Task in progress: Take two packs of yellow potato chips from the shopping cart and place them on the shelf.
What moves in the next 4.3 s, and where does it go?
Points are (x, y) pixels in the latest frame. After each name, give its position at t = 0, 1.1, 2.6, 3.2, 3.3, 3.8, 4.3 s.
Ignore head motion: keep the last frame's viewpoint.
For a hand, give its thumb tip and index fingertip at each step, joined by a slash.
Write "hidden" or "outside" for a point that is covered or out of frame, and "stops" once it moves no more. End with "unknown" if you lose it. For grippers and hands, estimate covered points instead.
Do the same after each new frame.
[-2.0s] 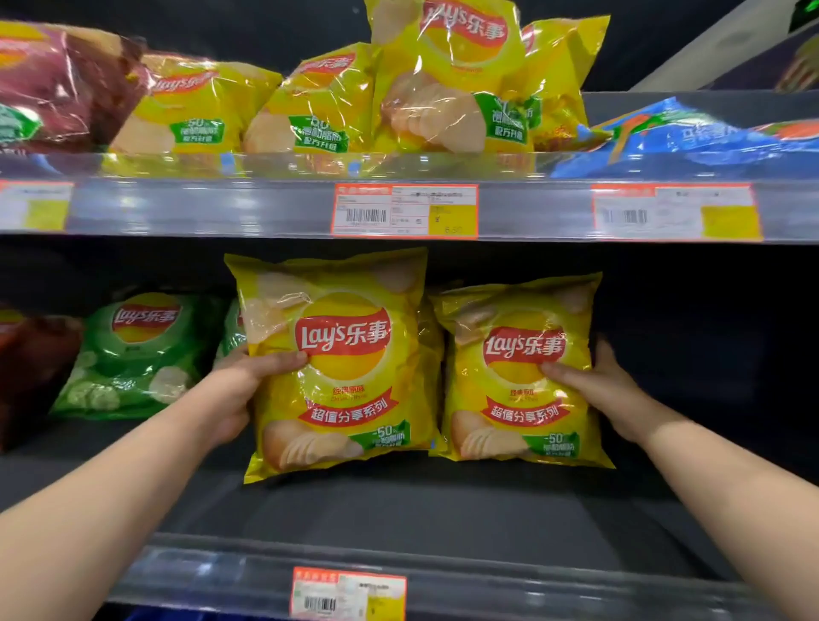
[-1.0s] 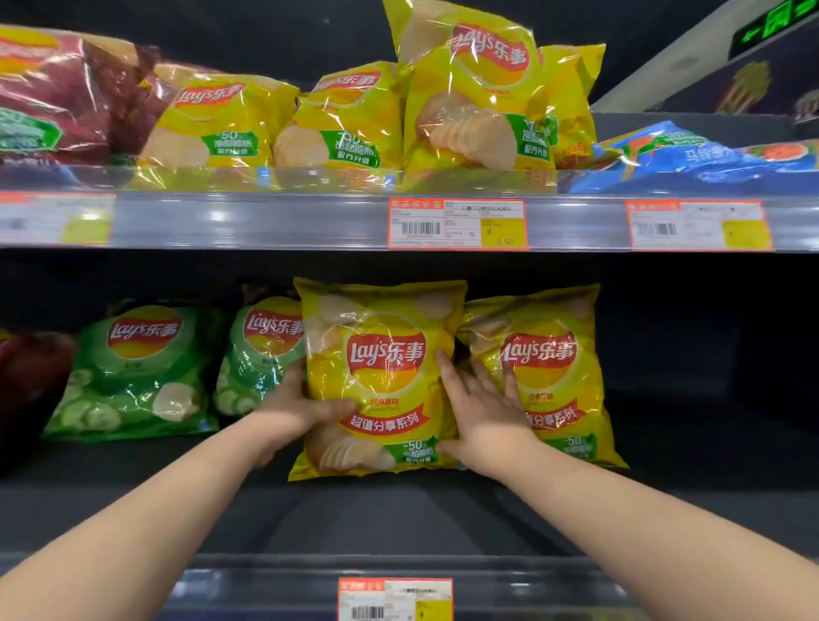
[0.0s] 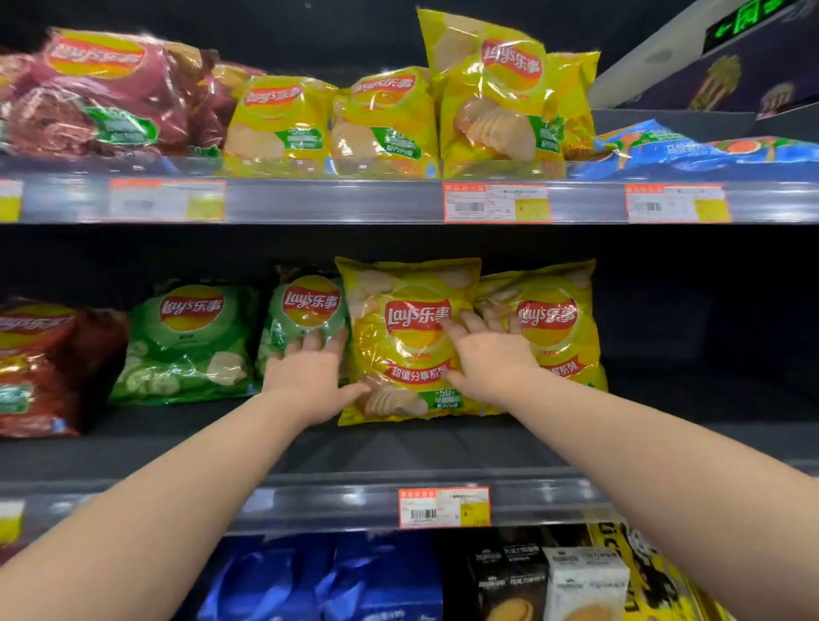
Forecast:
right hand: (439, 367)/(440, 308) outside unknown

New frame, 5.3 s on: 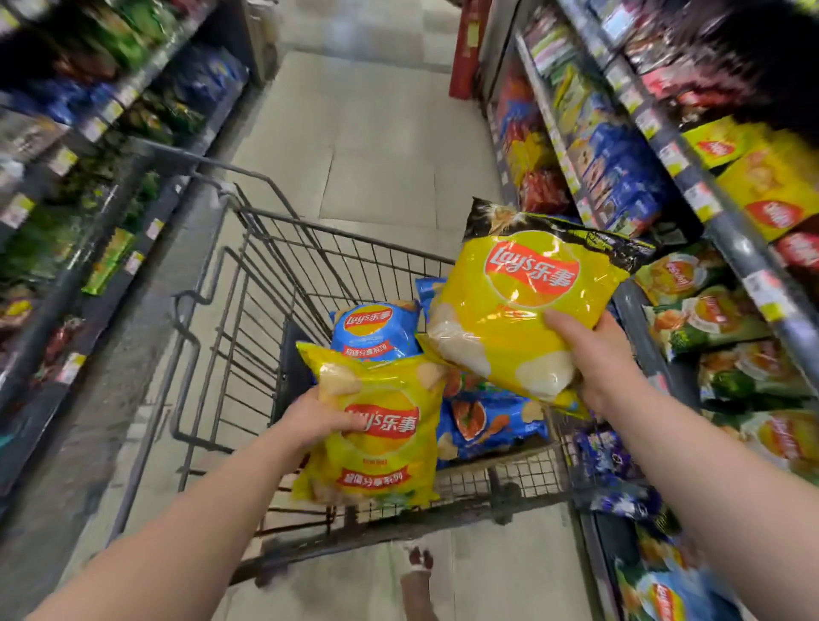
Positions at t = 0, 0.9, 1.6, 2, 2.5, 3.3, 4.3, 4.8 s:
yellow Lay's chip bag: (374, 426) (616, 551) hidden hidden hidden hidden hidden hidden
left hand: (379, 423)/(358, 394) (583, 489)/(555, 412) unknown

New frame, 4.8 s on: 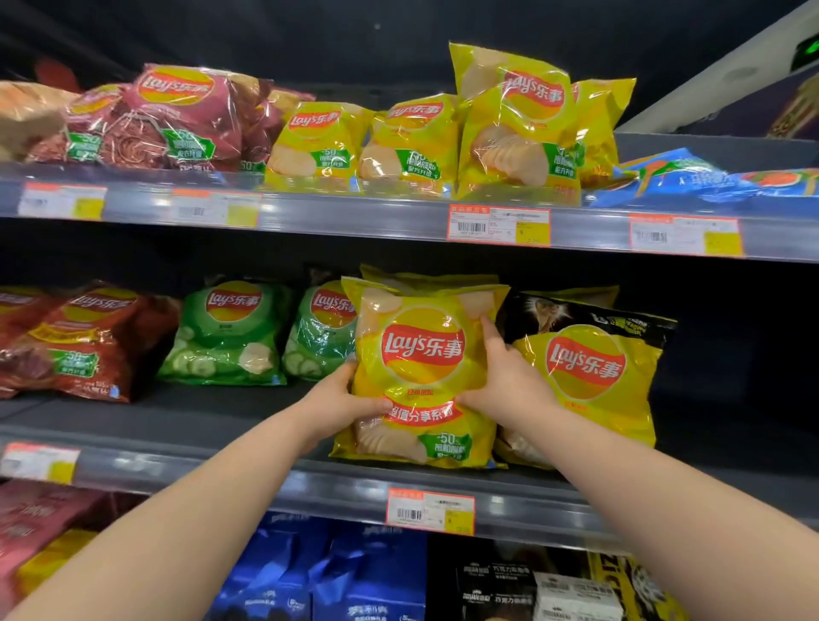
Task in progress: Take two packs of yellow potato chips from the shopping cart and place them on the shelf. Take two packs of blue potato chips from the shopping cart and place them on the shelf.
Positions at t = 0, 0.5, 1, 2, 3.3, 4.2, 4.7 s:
left hand: (395, 406)/(374, 368) (392, 397)/(356, 357) (287, 485)/(253, 401) unknown
right hand: (451, 393)/(484, 308) (464, 395)/(491, 321) (354, 457)/(369, 386) unknown

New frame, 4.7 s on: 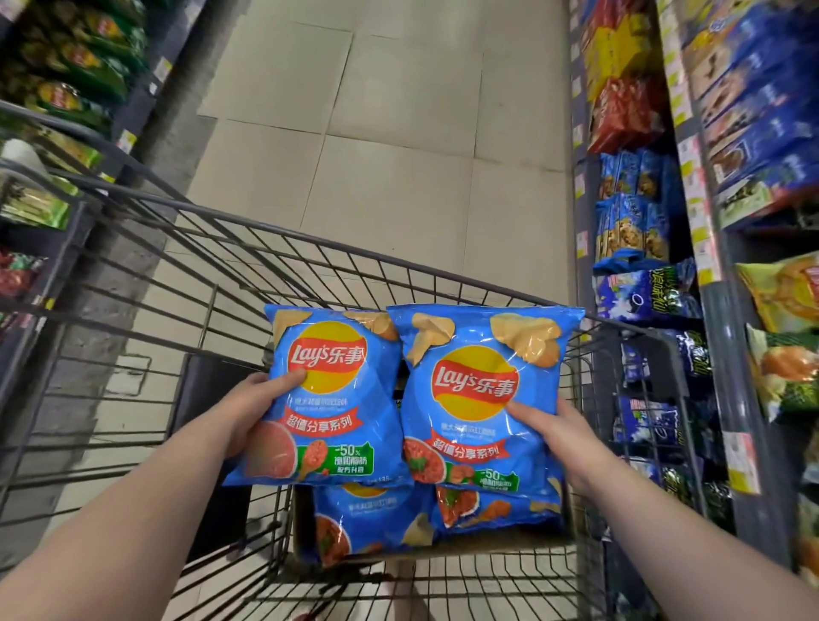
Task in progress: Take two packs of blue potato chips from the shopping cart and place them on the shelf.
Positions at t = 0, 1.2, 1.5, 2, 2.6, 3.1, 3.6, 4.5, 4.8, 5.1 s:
blue Lay's chip bag: (324, 397) (192, 588) outside hidden hidden hidden hidden hidden hidden hidden
blue Lay's chip bag: (479, 398) outside hidden hidden hidden hidden hidden hidden hidden hidden
left hand: (310, 374)/(295, 383) outside/(122, 567) unknown
right hand: (502, 402)/(507, 387) outside unknown

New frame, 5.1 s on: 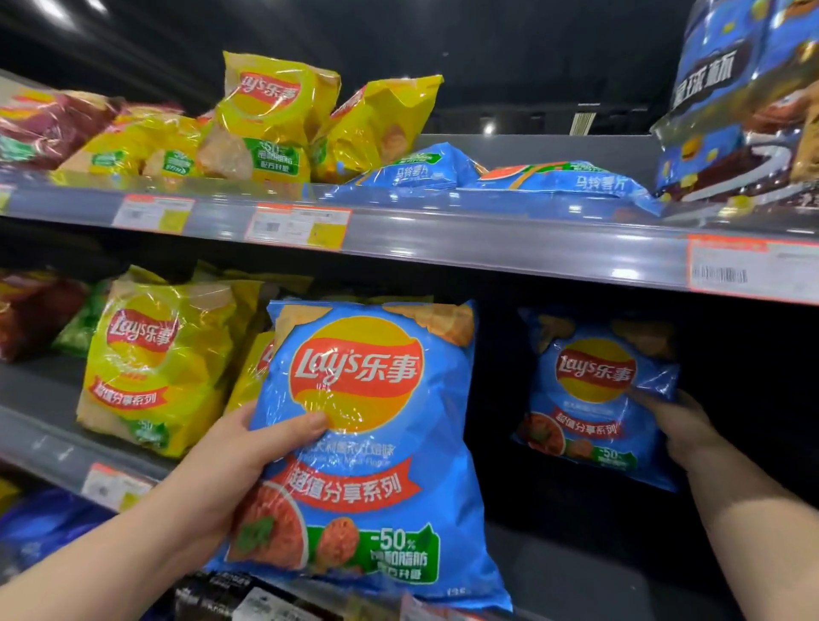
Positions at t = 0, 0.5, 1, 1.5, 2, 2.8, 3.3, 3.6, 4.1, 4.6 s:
blue Lay's chip bag: (362, 448) (392, 441) (467, 424) (510, 398) (485, 381) (492, 385) (485, 384) (482, 374) (484, 378) (477, 376)
blue Lay's chip bag: (598, 394) (589, 397) (618, 371) (618, 371) (618, 371) (611, 396) (620, 395) (614, 392) (608, 394) (602, 395)
left hand: (323, 508)/(347, 419) (368, 474)/(374, 409) (447, 415)/(437, 393) (501, 391)/(472, 366) (473, 388)/(450, 358) (489, 388)/(459, 366) (482, 374)/(446, 363) (480, 366)/(437, 355) (483, 377)/(439, 364) (501, 402)/(463, 352)
right hand: (622, 385)/(629, 380) (626, 398)/(669, 388) (540, 391)/(514, 385) (553, 374)/(558, 359) (513, 373)/(528, 360) (617, 418)/(640, 404) (636, 414)/(652, 398) (637, 416)/(654, 400) (627, 417)/(657, 408) (612, 410)/(643, 386)

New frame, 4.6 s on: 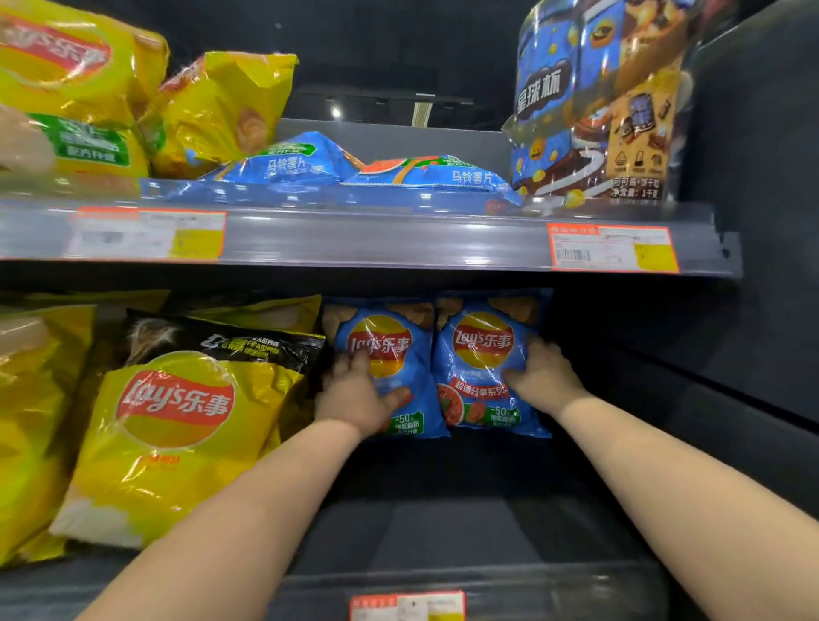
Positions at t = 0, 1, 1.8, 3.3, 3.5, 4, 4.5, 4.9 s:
blue Lay's chip bag: (381, 368) (312, 461) hidden hidden hidden hidden hidden hidden
blue Lay's chip bag: (489, 362) (473, 465) hidden hidden hidden hidden hidden hidden
left hand: (406, 387)/(361, 346) outside/(168, 589) unknown
right hand: (496, 373)/(514, 347) outside/(318, 563) unknown

